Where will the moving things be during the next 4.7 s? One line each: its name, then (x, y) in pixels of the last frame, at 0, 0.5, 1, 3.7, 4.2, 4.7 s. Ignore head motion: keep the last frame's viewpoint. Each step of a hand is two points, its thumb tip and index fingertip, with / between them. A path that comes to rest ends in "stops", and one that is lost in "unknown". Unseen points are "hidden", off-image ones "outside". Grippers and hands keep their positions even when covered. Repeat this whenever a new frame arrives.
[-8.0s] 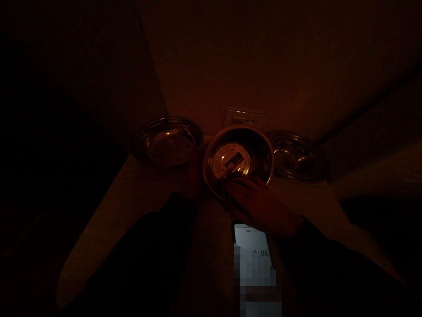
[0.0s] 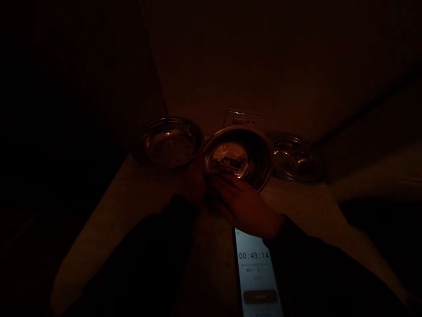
dark cleaning cloth: (214, 188) (218, 188) (228, 191) (232, 142) (281, 175) (306, 186)
left hand: (201, 151)/(216, 154) (199, 155)/(210, 154) (197, 149)/(212, 146) unknown
right hand: (216, 203)/(211, 181) (219, 204)/(213, 184) (229, 207)/(223, 188) (236, 149)/(223, 145) (295, 158)/(281, 155) (330, 167)/(313, 163)

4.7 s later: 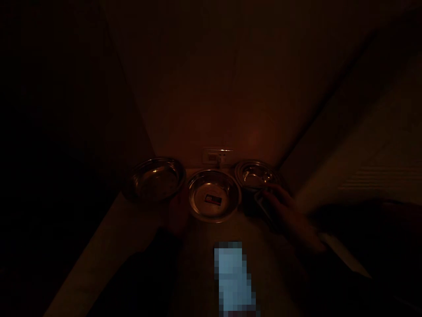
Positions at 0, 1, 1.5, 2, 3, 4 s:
dark cleaning cloth: (255, 204) (264, 223) (274, 227) (263, 228) (233, 212) (234, 210)
left hand: (187, 185)/(195, 188) (246, 193)/(238, 187) (254, 209)/(251, 197) (248, 200)/(245, 194) (184, 197)/(180, 191) (186, 191)/(190, 189)
right hand: (264, 189)/(259, 186) (285, 208)/(275, 182) (295, 220)/(280, 189) (272, 205)/(263, 199) (240, 214)/(230, 207) (237, 210)/(229, 204)

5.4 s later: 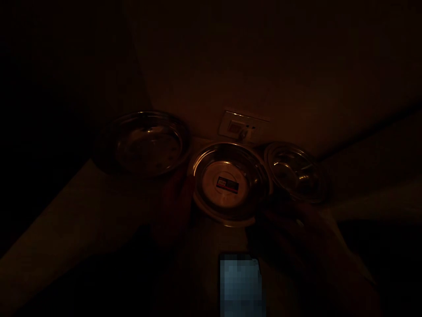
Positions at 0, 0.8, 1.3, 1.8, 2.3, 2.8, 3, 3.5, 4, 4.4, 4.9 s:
steel bowl with sticker label: (230, 183) (231, 185) (233, 184) (235, 188) (237, 188) (241, 188) stops
dark cleaning cloth: (265, 223) (256, 218) (244, 220) (255, 225) (257, 223) (254, 222) (259, 225) (268, 219) (261, 223) (263, 228) (256, 226)
left hand: (194, 172)/(197, 160) (195, 170)/(201, 163) (198, 171)/(203, 164) (200, 172)/(205, 163) (201, 174)/(202, 162) (202, 175)/(206, 166) (204, 176)/(207, 166) (203, 177)/(207, 167) (201, 179)/(204, 169) (195, 178)/(203, 172) (201, 180)/(204, 170)
right hand: (274, 227)/(260, 212) (254, 233)/(242, 229) (243, 236)/(234, 232) (249, 240)/(242, 233) (255, 239)/(246, 233) (250, 239)/(241, 234) (255, 242)/(247, 239) (260, 237)/(254, 239) (258, 238)/(251, 239) (258, 249)/(255, 250) (249, 245)/(244, 250)

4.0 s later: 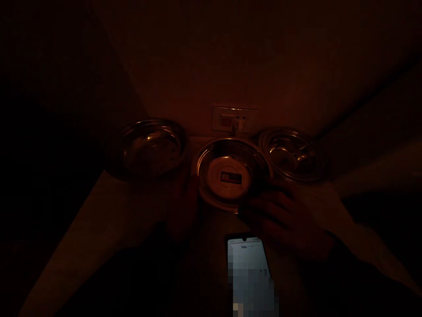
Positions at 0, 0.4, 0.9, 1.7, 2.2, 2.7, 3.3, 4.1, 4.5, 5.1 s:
dark cleaning cloth: (253, 202) (256, 206) (249, 205) (252, 206) (259, 206) (262, 202) (267, 201) (260, 203) (263, 200) (258, 203)
left hand: (196, 171)/(200, 162) (191, 171)/(199, 166) (196, 172)/(200, 164) (197, 171)/(202, 164) (197, 170)/(200, 161) (195, 168)/(201, 162) (195, 167)/(200, 161) (195, 167)/(200, 161) (195, 168)/(199, 159) (187, 175)/(192, 167)
right hand: (251, 215)/(246, 216) (253, 223)/(250, 225) (245, 222)/(239, 225) (244, 225)/(239, 226) (251, 227)/(250, 229) (261, 225)/(255, 223) (269, 223)/(259, 221) (260, 222)/(252, 224) (264, 222)/(254, 219) (260, 224)/(250, 223)

